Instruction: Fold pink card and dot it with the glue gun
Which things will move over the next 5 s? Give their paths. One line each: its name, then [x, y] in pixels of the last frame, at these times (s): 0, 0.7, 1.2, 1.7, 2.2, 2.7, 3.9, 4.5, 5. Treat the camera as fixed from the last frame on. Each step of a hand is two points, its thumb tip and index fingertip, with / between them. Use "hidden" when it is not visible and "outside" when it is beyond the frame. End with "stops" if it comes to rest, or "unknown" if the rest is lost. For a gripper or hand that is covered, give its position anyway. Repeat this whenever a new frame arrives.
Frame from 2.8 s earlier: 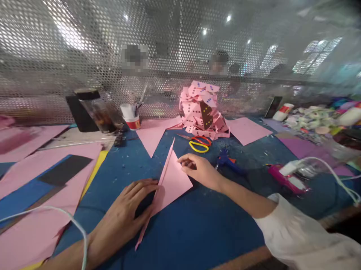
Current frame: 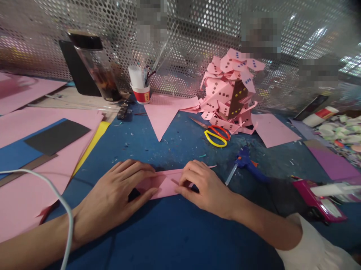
left hand: [157, 190]/[160, 178] [153, 192]/[159, 182] [151, 192]/[160, 182] [155, 212]/[164, 188] [156, 212]/[164, 188] [157, 214]/[163, 189] [152, 214]/[165, 190] [151, 217]/[165, 195] [151, 216]/[161, 196]
right hand: [177, 189]/[183, 188] [178, 195]/[174, 190] [178, 195]/[174, 189] [177, 194]/[176, 188] [178, 192]/[175, 187] [178, 192]/[176, 187] [177, 201]/[172, 199] [176, 201]/[172, 200] [180, 199]/[176, 200]

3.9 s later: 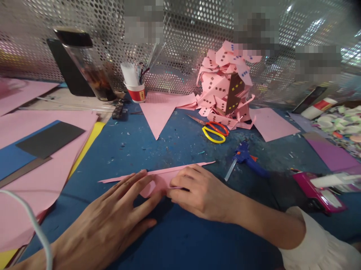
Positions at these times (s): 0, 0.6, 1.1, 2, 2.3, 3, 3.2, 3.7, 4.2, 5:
left hand: [151, 212]/[163, 188] [150, 215]/[164, 194] [151, 215]/[160, 195] [151, 219]/[154, 198] [153, 212]/[154, 197] [154, 191]/[152, 193] [151, 192]/[153, 192] [141, 197]/[153, 192] [141, 198]/[163, 186] [149, 195]/[160, 188]
right hand: [176, 199]/[171, 197] [175, 199]/[172, 198] [179, 197]/[175, 198] [186, 196]/[188, 197] [180, 187]/[182, 189] [183, 187]/[180, 187] [187, 188]/[180, 186] [189, 188]/[177, 184] stops

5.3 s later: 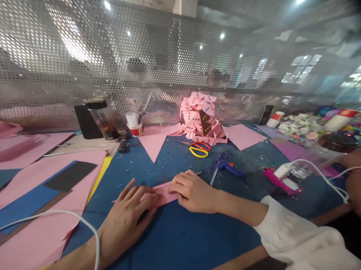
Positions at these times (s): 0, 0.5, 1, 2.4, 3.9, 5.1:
folded pink card with rolled edge: [164, 194] [167, 191] [167, 192] [161, 190] [155, 189] [139, 175]
red and yellow handled scissors: [197, 149] [197, 149] [197, 149] [197, 149] [198, 148] [198, 169]
left hand: [152, 206]/[160, 198] [153, 207]/[162, 196] [154, 206]/[160, 199] [145, 187]/[147, 190] [151, 194]/[148, 198] [134, 183]/[133, 186]
right hand: [179, 194]/[172, 194] [230, 166]/[230, 166] [227, 170]/[226, 165] [182, 171]/[182, 165] [204, 148]/[201, 147] [194, 186]/[186, 179]

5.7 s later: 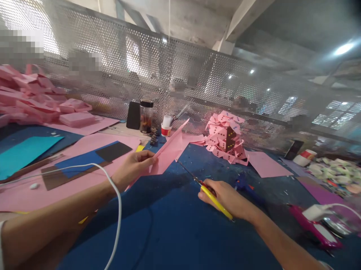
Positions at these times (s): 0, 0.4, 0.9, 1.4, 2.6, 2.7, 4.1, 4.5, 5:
folded pink card with rolled edge: [165, 155] [169, 160] [173, 164] [172, 165] [172, 165] [172, 165] [171, 165] [172, 166] [168, 161]
red and yellow handled scissors: [206, 191] [205, 195] [204, 197] [203, 197] [203, 197] [203, 197] [203, 196] [203, 198] [218, 197]
left hand: [160, 158]/[157, 164] [165, 161]/[161, 169] [167, 167]/[162, 173] [167, 168]/[163, 174] [167, 168]/[163, 174] [167, 168]/[163, 174] [167, 169]/[163, 174] [168, 169]/[162, 175] [164, 162]/[159, 170]
right hand: [200, 194]/[209, 197] [198, 199]/[207, 201] [196, 201]/[207, 203] [196, 202]/[207, 205] [197, 199]/[208, 206] [197, 199]/[208, 206] [199, 198]/[209, 204] [201, 202]/[206, 206] [214, 201]/[219, 204]

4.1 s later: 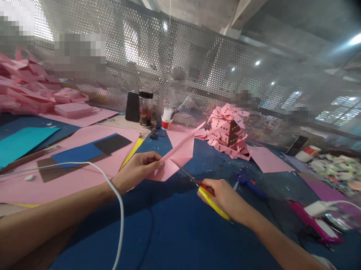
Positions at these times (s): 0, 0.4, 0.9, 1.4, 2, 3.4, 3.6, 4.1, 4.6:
folded pink card with rolled edge: [172, 159] [173, 160] [169, 154] [173, 164] [181, 173] [185, 182] stops
red and yellow handled scissors: [204, 191] [204, 192] [220, 191] [218, 156] [217, 152] stops
left hand: [167, 162]/[163, 168] [168, 163]/[163, 168] [165, 156]/[159, 163] [168, 166]/[165, 169] [175, 172]/[172, 174] [179, 185]/[182, 190] stops
right hand: [199, 192]/[210, 199] [202, 196]/[207, 200] [215, 196]/[221, 199] [217, 159]/[218, 157] [207, 163]/[212, 164] [191, 189]/[191, 192] [190, 188]/[191, 192] [192, 184]/[193, 190] [192, 183]/[194, 188]

